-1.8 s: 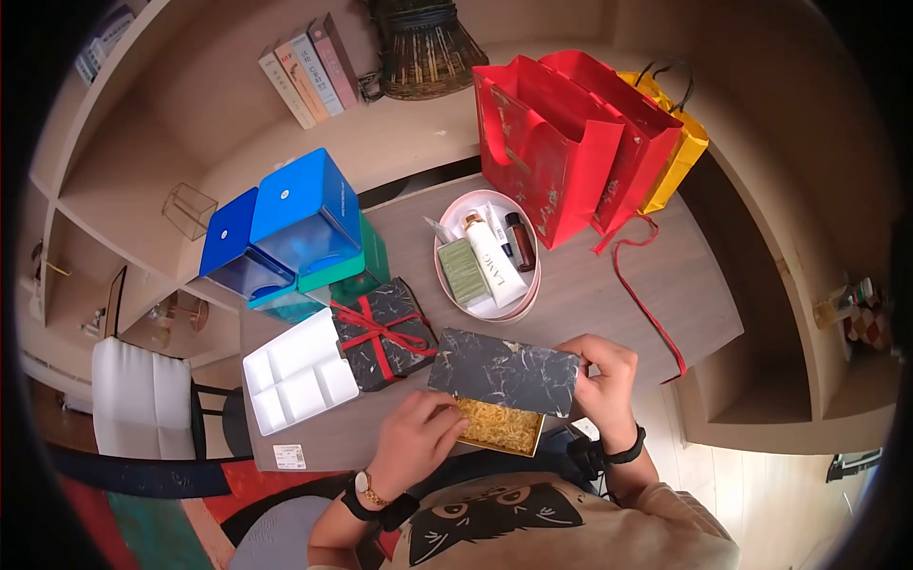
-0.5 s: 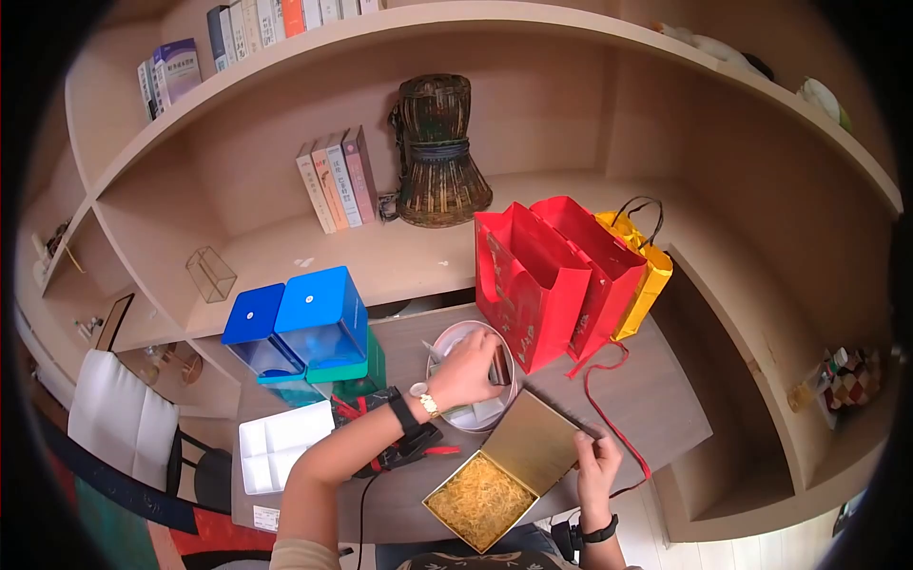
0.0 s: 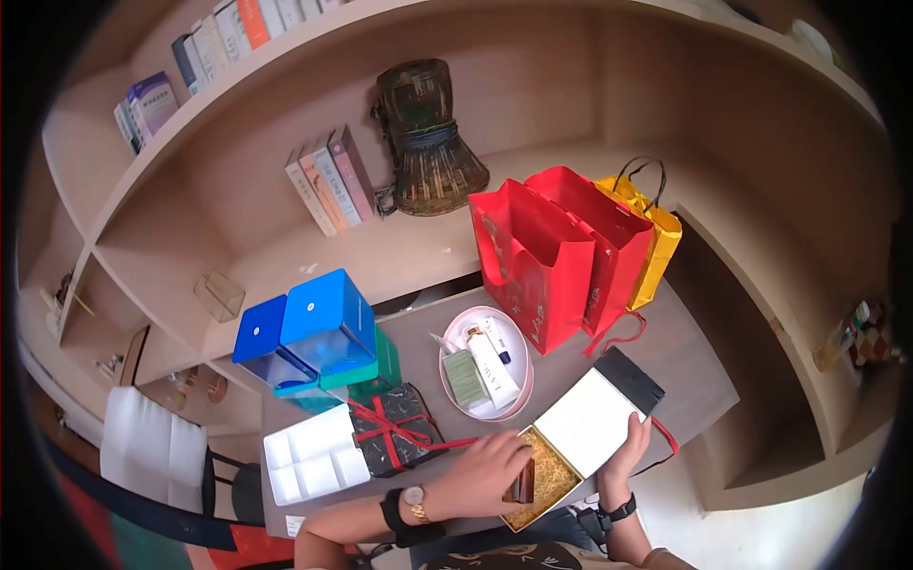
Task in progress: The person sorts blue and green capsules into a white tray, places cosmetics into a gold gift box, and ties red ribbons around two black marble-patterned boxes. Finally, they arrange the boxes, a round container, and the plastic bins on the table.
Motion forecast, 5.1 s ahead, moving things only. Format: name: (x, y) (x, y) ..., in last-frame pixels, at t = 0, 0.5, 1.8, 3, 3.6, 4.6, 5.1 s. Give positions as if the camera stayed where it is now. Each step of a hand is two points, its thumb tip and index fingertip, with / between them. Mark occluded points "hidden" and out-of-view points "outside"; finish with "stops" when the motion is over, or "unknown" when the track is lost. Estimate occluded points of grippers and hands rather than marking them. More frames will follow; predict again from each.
small white tube with dark cap: (498, 343) (511, 355) (511, 370) (525, 485) (522, 475) stops
small pink tube: (444, 343) (444, 343) (444, 343) (444, 343) (438, 344) (501, 473) (511, 501)
left hand: (523, 501)/(530, 450) (511, 364)/(506, 340) (501, 367)/(507, 361) (510, 481)/(527, 470) (481, 406)/(473, 363) (501, 437)/(519, 419) (514, 489)/(521, 478)

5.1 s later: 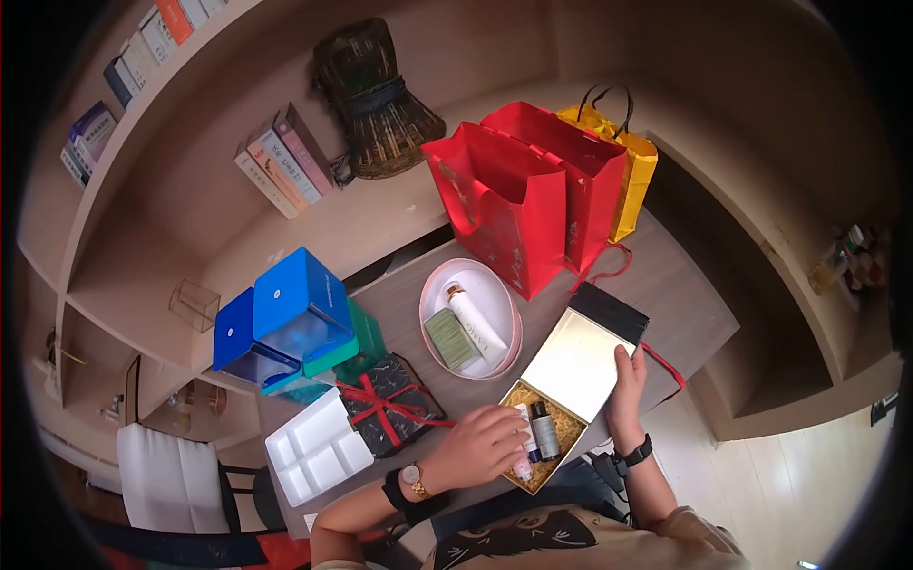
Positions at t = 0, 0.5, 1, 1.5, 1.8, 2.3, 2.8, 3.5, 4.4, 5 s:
black marble-patterned gift box: (552, 409) (548, 410) (513, 440) (545, 437) (526, 446) (505, 434) (528, 439) (527, 437) (516, 431) (521, 453)
red ribbon: (662, 361) (662, 361) (662, 361) (662, 361) (662, 361) (609, 325) (575, 369) (495, 438) (489, 476) (505, 453)
small pink tube: (519, 463) (507, 447) hidden hidden hidden hidden hidden hidden hidden hidden
left hand: (520, 450)/(525, 437) (472, 445)/(468, 415) (452, 453)/(457, 435) (520, 480)/(502, 439) (502, 459)/(480, 414) (477, 456)/(463, 416) (512, 452)/(480, 410) (483, 424)/(490, 420) (482, 463)/(482, 443) (458, 467)/(461, 485)
right hand: (621, 348)/(616, 331) (615, 368)/(612, 342) (551, 422)/(545, 412) (568, 391)/(567, 380) (539, 395)/(534, 383) (646, 373)/(656, 358) (536, 423)/(530, 407) (530, 462)/(523, 442) (569, 427)/(560, 417) (572, 422)/(570, 413)

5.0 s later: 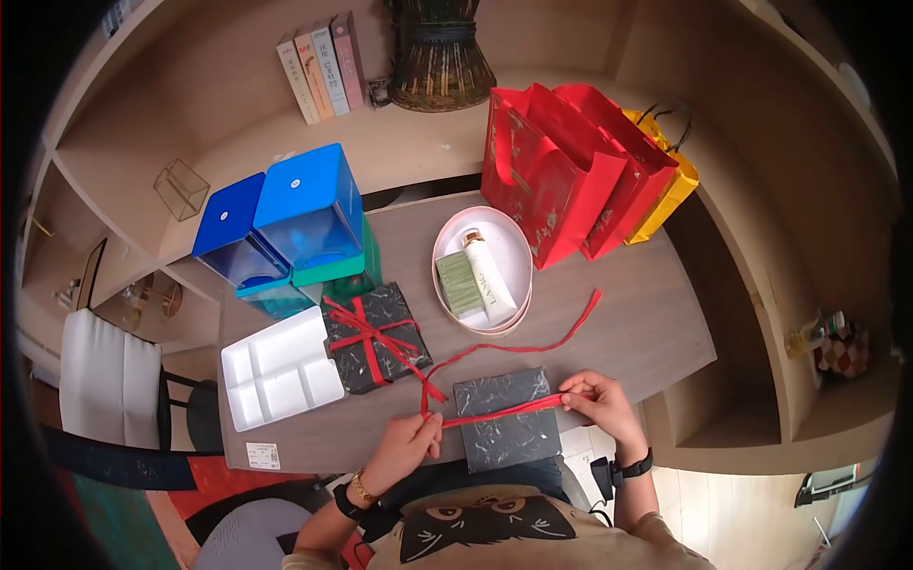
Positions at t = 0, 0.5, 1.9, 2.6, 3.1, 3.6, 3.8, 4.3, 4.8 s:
black marble-patterned gift box: (506, 419) (501, 422) (489, 453) (486, 460) (491, 464) (491, 465) (492, 463) (489, 460) (495, 448)
red ribbon: (492, 415) (493, 417) (490, 485) (489, 493) (487, 496) (492, 497) (471, 493) (463, 490) (448, 433)
left hand: (440, 421)/(437, 440) (449, 425)/(444, 389) (487, 424)/(510, 424) (499, 447)/(516, 417) (502, 449)/(524, 428) (501, 446)/(497, 433) (487, 423)/(460, 413) (494, 443)/(493, 418) (278, 563)/(300, 543)
right hand: (564, 398)/(563, 389) (548, 392)/(536, 383) (508, 429)/(495, 405) (483, 400)/(478, 391) (482, 407)/(474, 401) (490, 397)/(488, 392) (478, 435)/(475, 427) (480, 438)/(465, 434) (488, 442)/(474, 442)

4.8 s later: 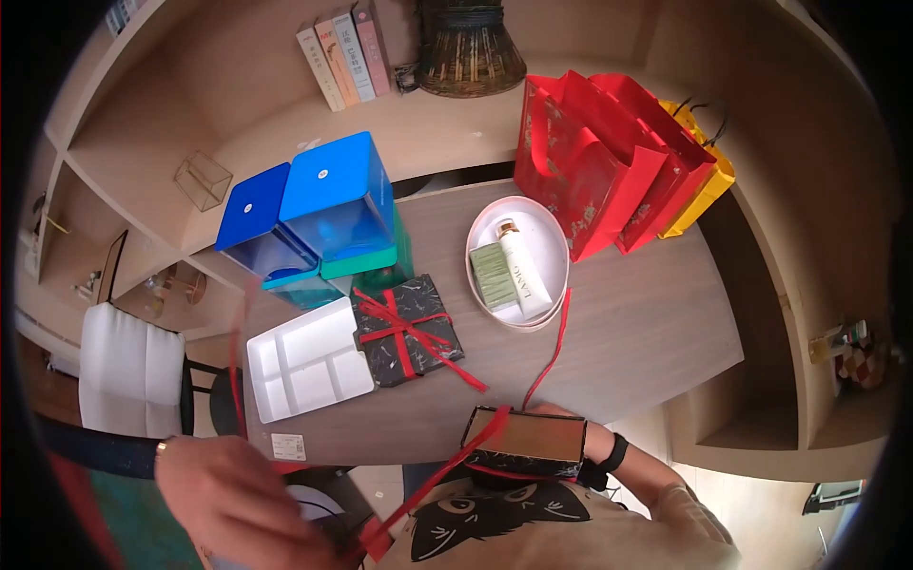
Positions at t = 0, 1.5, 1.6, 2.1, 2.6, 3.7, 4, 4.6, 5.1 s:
black marble-patterned gift box: (524, 445) (504, 403) (502, 405) (502, 412) (502, 431) (516, 391) stops
red ribbon: (482, 435) (492, 387) (491, 387) (490, 409) (504, 420) (499, 388) (486, 403) (498, 411) (516, 381)
left hand: outside/(333, 552) (479, 404)/(455, 363) (482, 407)/(456, 372) (473, 446)/(459, 387) (448, 441)/(429, 439) (399, 404)/(401, 393) (397, 452)/(411, 425) (720, 349)/(724, 335) (574, 293)/(581, 283)
right hand: (517, 439)/(503, 437) (565, 410)/(542, 416) (560, 412)/(537, 412) (544, 437)/(547, 401) (544, 457)/(546, 408) (643, 370)/(629, 371) (655, 355)/(649, 360) (577, 356)/(557, 353) (604, 377)/(590, 373)

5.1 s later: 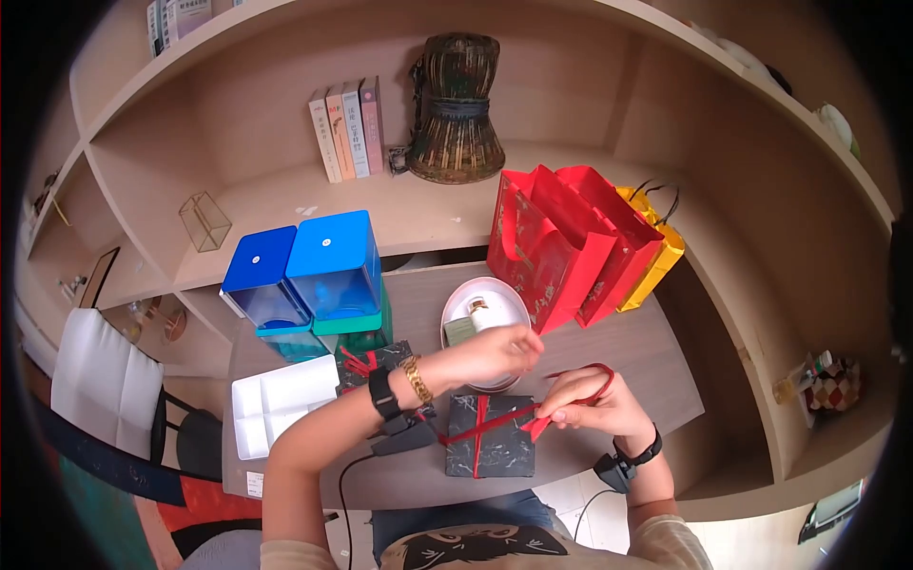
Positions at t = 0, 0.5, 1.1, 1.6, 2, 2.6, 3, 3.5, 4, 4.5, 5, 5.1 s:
red ribbon: (482, 426) (480, 409) (471, 422) (471, 422) (475, 425) (505, 427) (499, 428) (473, 432) (475, 433) (496, 428) (496, 435) (500, 436)
left hand: (532, 355)/(539, 348) (501, 391)/(514, 392) (385, 411)/(390, 401) (439, 423)/(437, 415) (452, 401)/(458, 403) (510, 436)/(479, 431) (501, 439)/(479, 429) (443, 434)/(430, 435) (458, 443)/(437, 439) (492, 445)/(485, 438) (484, 441)/(485, 430) (488, 435)/(492, 417)
right hand: (556, 416)/(543, 413) (537, 415)/(518, 405) (612, 412)/(597, 442) (552, 424)/(553, 417) (566, 440)/(564, 435) (523, 419)/(517, 401) (508, 438)/(508, 427) (527, 442)/(527, 436) (525, 451)/(526, 431) (513, 456)/(517, 437) (513, 446)/(517, 442) (514, 443)/(513, 437)

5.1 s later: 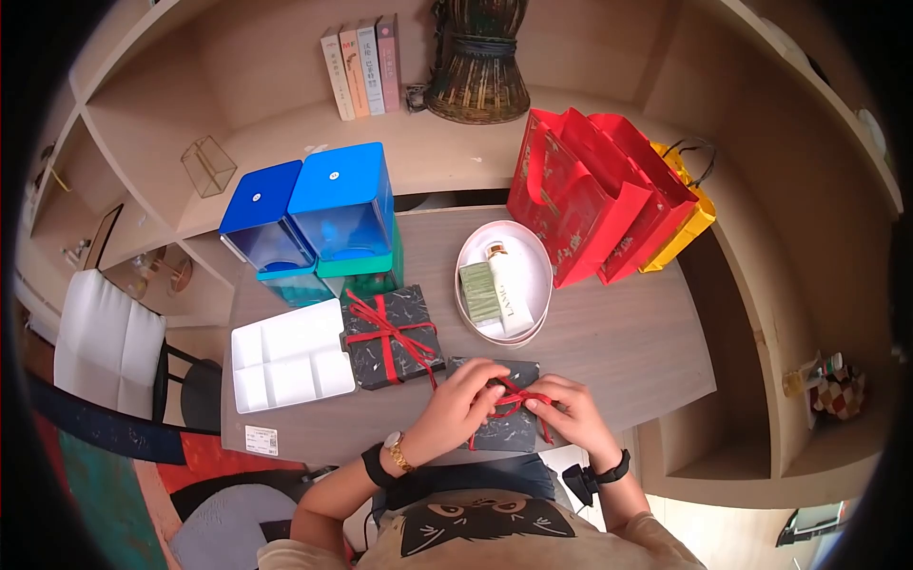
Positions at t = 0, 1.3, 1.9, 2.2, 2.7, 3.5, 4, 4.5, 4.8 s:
red ribbon: (515, 396) (480, 379) (474, 393) (477, 406) (475, 379) (468, 397) (475, 398) (488, 393) (490, 412)
left hand: (502, 395)/(508, 375) (408, 367)/(401, 366) (447, 410)/(443, 388) (466, 411)/(460, 390) (421, 382)/(424, 401) (220, 401)/(250, 411) (253, 393)/(270, 396) (468, 442)/(453, 367) (479, 449)/(475, 361)
right hand: (529, 405)/(527, 398) (662, 374)/(676, 346) (505, 403)/(509, 389) (508, 411)/(508, 402) (509, 401)/(504, 371) (581, 368)/(578, 345) (602, 347)/(599, 334) (522, 407)/(540, 403) (491, 436)/(506, 426)

